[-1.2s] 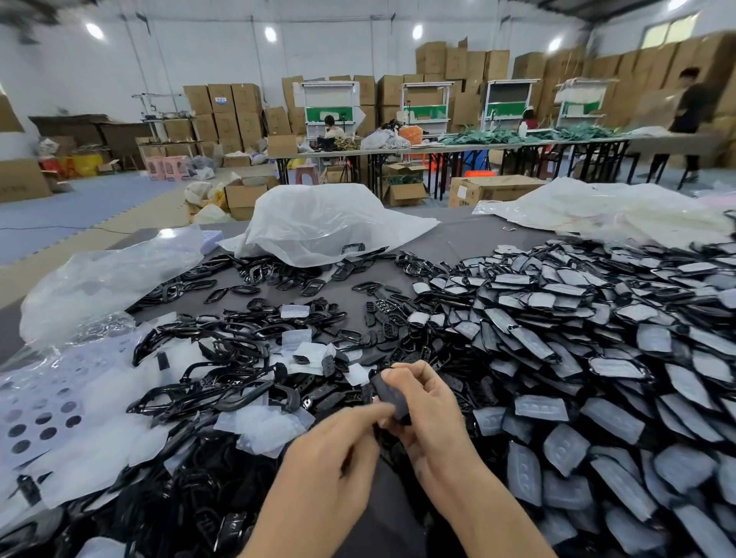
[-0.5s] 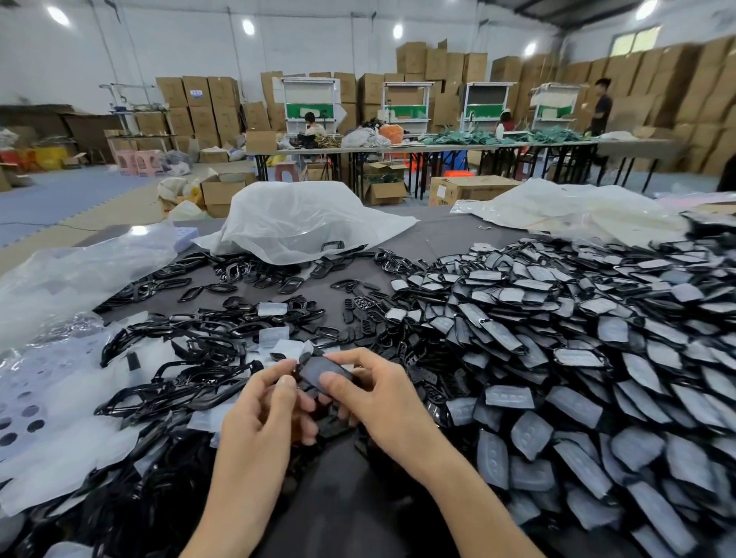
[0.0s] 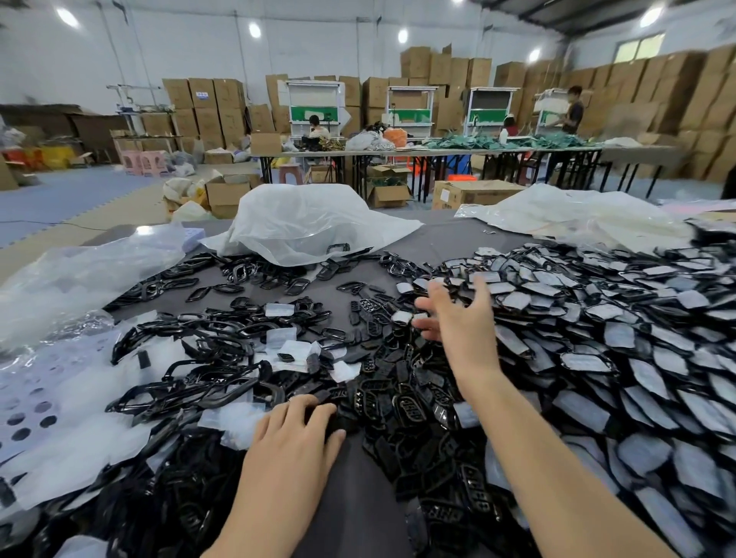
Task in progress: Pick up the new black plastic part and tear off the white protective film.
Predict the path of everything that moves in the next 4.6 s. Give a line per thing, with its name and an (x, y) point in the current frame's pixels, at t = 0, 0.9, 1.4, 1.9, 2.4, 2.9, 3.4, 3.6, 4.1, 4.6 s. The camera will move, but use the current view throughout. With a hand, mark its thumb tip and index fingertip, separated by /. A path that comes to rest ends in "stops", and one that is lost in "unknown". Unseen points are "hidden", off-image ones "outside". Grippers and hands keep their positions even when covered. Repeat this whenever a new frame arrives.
small black plastic insert: hidden (210, 355) (259, 352) (291, 359) (332, 383) (331, 383) (335, 387) (351, 374) (349, 366) (349, 364)
glossy black plastic frame: hidden (257, 394) (323, 357) (365, 385) (356, 379) (344, 383) (342, 388) (362, 376) (360, 368) (359, 368)
translucent white protective cover: hidden hidden hidden hidden hidden hidden hidden (274, 398) (300, 381) (341, 392)
left hand: (338, 459)/(330, 428) (185, 364)/(208, 365) (243, 358)/(261, 343) (274, 365)/(291, 350) (317, 388)/(329, 383) (317, 384)/(317, 387) (320, 396)/(323, 379) (294, 403)/(287, 387) (285, 379)/(292, 390) (324, 400)/(341, 385)
right hand: (436, 279)/(478, 267) (250, 408)/(244, 387) (335, 356)/(329, 386) (373, 359)/(361, 387) (333, 402)/(339, 388) (344, 376)/(323, 375) (331, 397)/(331, 383) (352, 378)/(357, 370) (353, 369)/(360, 361) (355, 369)/(356, 361)

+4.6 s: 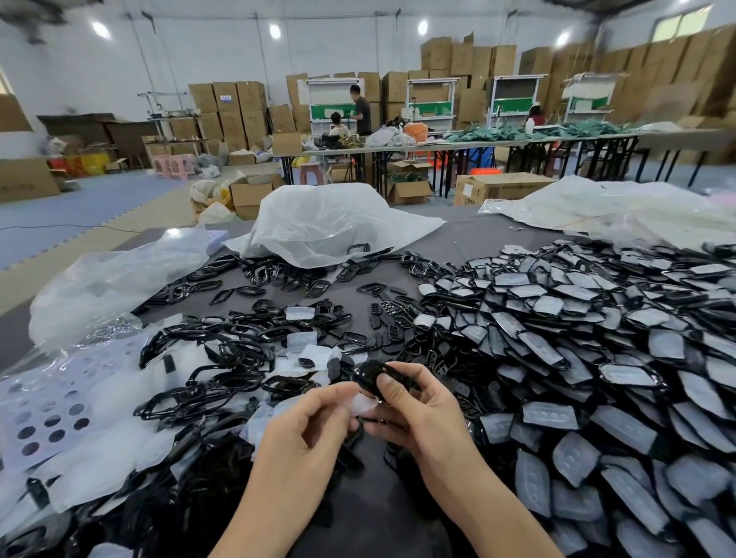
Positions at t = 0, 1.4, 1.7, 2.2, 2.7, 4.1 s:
glossy black plastic frame: (381, 379) (360, 397) (361, 403) (371, 405) (361, 397) (370, 420)
translucent white protective cover: (362, 404) (352, 398) (355, 402) (368, 404) (357, 398) (368, 424)
left hand: (345, 411)/(361, 397) (335, 401)/(348, 394) (348, 406)/(347, 404) (340, 409)/(356, 397) (342, 404)/(348, 398) (355, 406)/(361, 394)
right hand: (376, 380)/(377, 371) (361, 395)/(353, 385) (354, 405)/(350, 393) (351, 408)/(355, 395) (371, 387)/(355, 384) (351, 397)/(366, 410)

